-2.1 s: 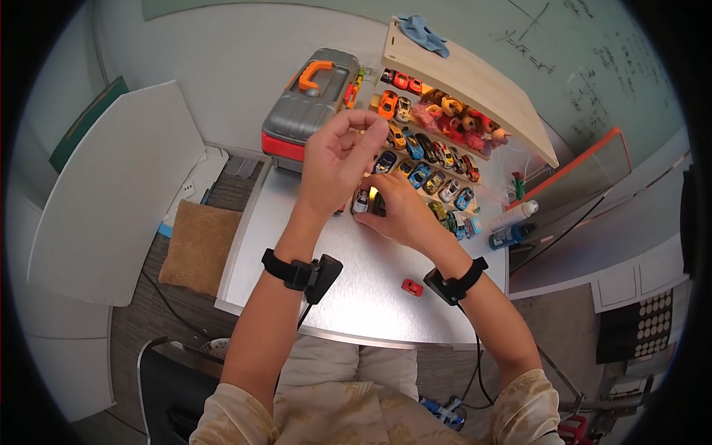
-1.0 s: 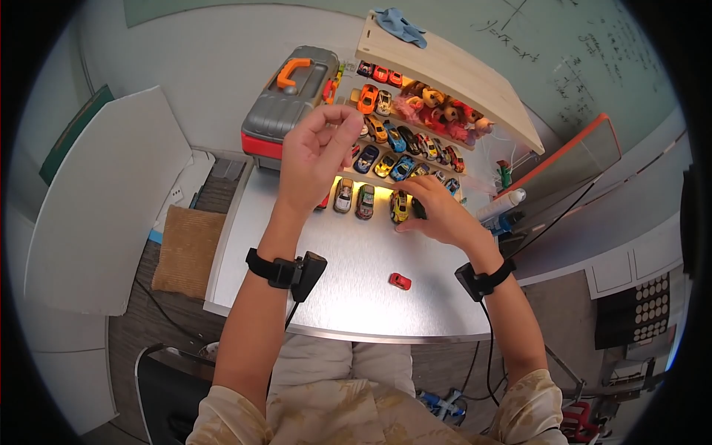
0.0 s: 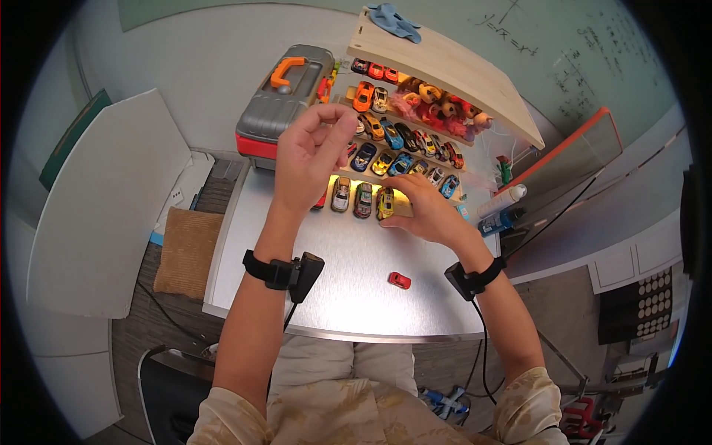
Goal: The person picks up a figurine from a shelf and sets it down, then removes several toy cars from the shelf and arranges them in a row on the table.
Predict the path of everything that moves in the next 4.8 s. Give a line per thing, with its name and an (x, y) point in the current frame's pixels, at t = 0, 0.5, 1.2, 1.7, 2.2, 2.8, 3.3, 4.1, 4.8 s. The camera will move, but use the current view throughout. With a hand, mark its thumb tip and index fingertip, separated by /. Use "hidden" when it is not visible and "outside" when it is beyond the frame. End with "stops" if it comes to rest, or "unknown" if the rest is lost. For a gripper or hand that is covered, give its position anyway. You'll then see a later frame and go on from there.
blue and white toy truck: (442, 212) (442, 212) (442, 212) (442, 212) (443, 215) (424, 212) stops
light blue toy van: (460, 215) (460, 215) (460, 215) (460, 215) (460, 215) (460, 215) (460, 215) (448, 218) (444, 214)
right hand: (386, 225)/(385, 185) (431, 217)/(423, 184) (409, 227)/(408, 188) (426, 216)/(426, 181) (447, 233)/(438, 198) (425, 229)/(425, 192) (470, 216)/(470, 196) (449, 227)/(450, 201) (445, 225)/(445, 200)

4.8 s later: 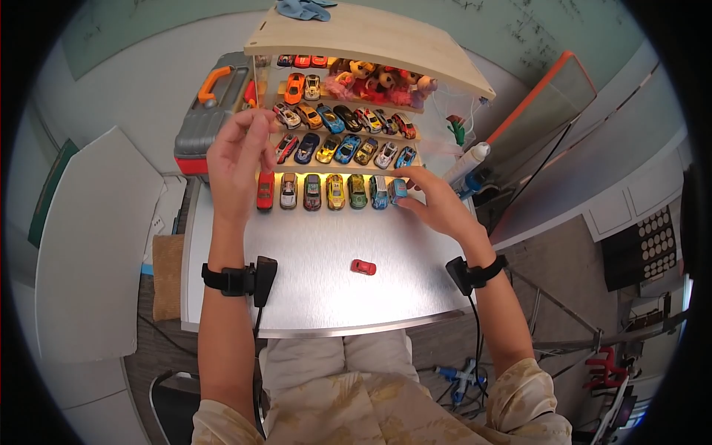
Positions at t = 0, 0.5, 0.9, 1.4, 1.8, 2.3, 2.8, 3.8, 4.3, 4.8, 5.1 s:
small red toy car: (363, 267) (364, 268) (354, 181) (361, 182) (368, 179) (357, 180) stops
left hand: (255, 120)/(272, 116) (262, 122)/(278, 118) (328, 156)/(333, 144) (343, 168)/(347, 156) (331, 157)/(338, 148) (345, 173)/(350, 157) (345, 175)/(348, 162) (348, 187)/(349, 169) (347, 185)/(348, 171) (343, 177)/(346, 169) (343, 177)/(347, 169)
right hand: (402, 201)/(397, 174) (370, 281)/(354, 260) (374, 183)/(358, 160) (380, 181)/(365, 160) (381, 180)/(367, 158) (376, 178)/(361, 158) stops

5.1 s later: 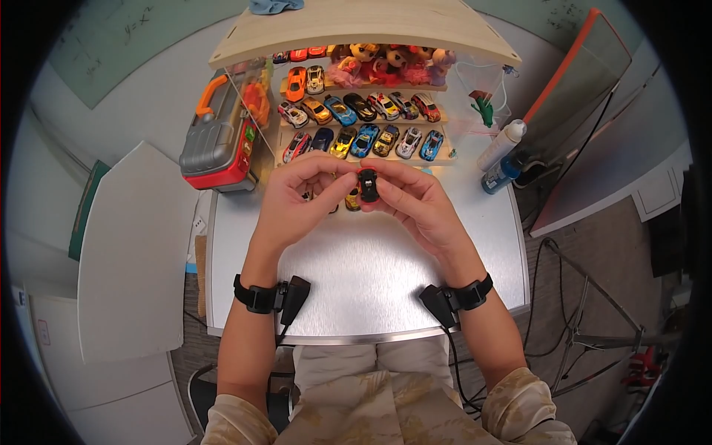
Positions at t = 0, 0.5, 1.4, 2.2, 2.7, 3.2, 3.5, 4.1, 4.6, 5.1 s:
light blue toy van: hidden (423, 183) (423, 183) (423, 183) (436, 200) (457, 219) (444, 187) (425, 183) stops
small red toy car: (368, 186) (447, 163) (444, 185) stops
left hand: (347, 180)/(352, 170) (318, 158)/(328, 156) (299, 151)/(313, 148) (299, 152)/(313, 149) (296, 151)/(310, 148) stops
right hand: (383, 183)/(364, 159) (452, 170)/(453, 162) (443, 199)/(439, 168) (439, 197)/(432, 161) (436, 227)/(432, 171) (474, 245)/(451, 193) (445, 206)/(441, 164) (434, 195)/(421, 163) (439, 186)/(429, 154) (445, 192)/(441, 157)

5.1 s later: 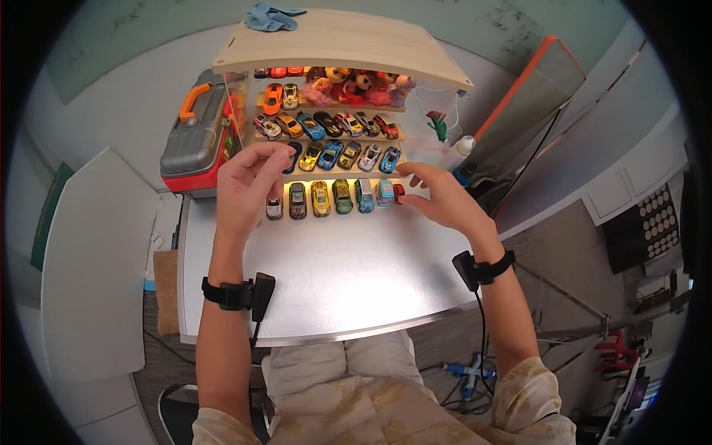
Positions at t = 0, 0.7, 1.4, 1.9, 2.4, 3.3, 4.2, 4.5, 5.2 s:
orange-yellow toy car: (289, 125) (289, 125) (289, 125) (289, 125) (293, 127) (314, 132) (241, 256) (237, 250) (254, 238)
left hand: (278, 152)/(289, 151) (255, 144)/(267, 153) (296, 141)/(297, 148) (292, 154)/(278, 145) (302, 146)/(291, 127) (319, 148)/(316, 142) (239, 285)/(236, 274) (246, 258)/(224, 243) (260, 245)/(240, 228)
right hand: (404, 198)/(400, 168) (446, 144)/(415, 140) (474, 148)/(448, 170) (487, 152)/(462, 177) (488, 152)/(462, 171) stops

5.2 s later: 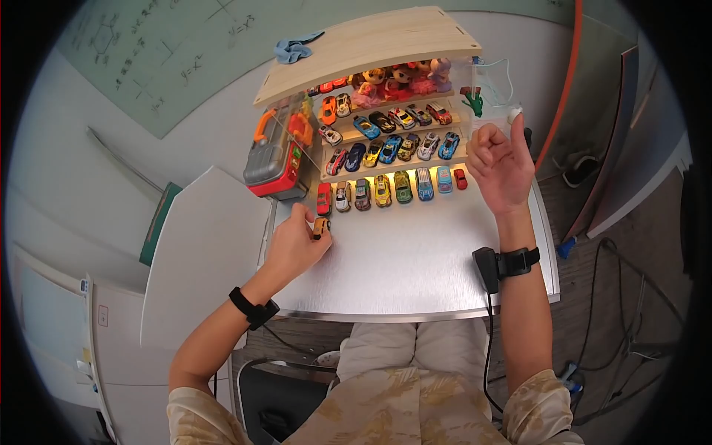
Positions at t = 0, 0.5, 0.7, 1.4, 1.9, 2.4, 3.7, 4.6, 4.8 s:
black toy car: (383, 121) (383, 121) (383, 121) (368, 186) (354, 241) (352, 238) (342, 224) (342, 230) (342, 230)
left hand: (326, 234)/(308, 220) (335, 202)/(313, 190) (372, 159)/(354, 141) (393, 131)/(384, 125) (352, 259)/(354, 243) (366, 260)/(360, 244) (356, 240)/(349, 233) (208, 166)/(228, 186) (211, 169)/(230, 185)
right hand: (522, 118)/(486, 142) (522, 117)/(484, 141) (522, 117)/(484, 141) (527, 117)/(488, 139) (523, 117)/(485, 141) (522, 117)/(483, 142) (524, 117)/(485, 141) (425, 146)/(424, 119) (423, 133)/(412, 105)

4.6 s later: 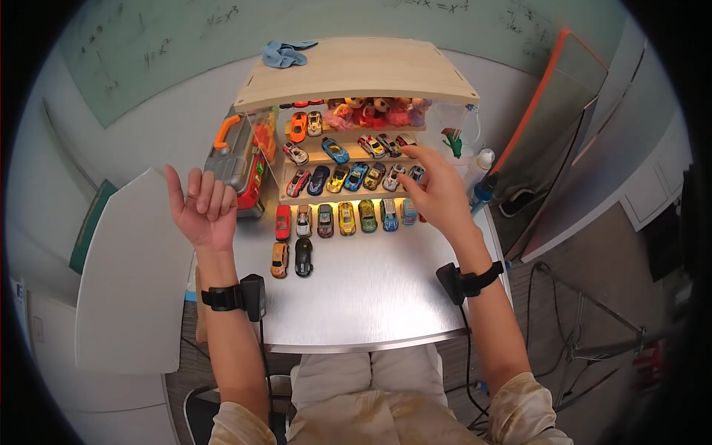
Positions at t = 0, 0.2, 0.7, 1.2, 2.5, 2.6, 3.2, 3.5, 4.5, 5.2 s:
silver patterned toy car: (388, 145) (388, 145) (392, 147) (341, 264) (324, 257) stops
navy blue toy car: (318, 180) (318, 180) (318, 180) (318, 180) (318, 180) (318, 180) (318, 182) (317, 180) (350, 258) (348, 257)
right hand: (404, 180)/(407, 153) (398, 165)/(392, 136) (400, 161)/(396, 142) (353, 283)/(344, 266) (323, 254)/(318, 237) (323, 223)/(320, 206) (312, 199)/(307, 170) (312, 189)/(307, 172) (352, 285)/(343, 269) (356, 286)/(344, 271)

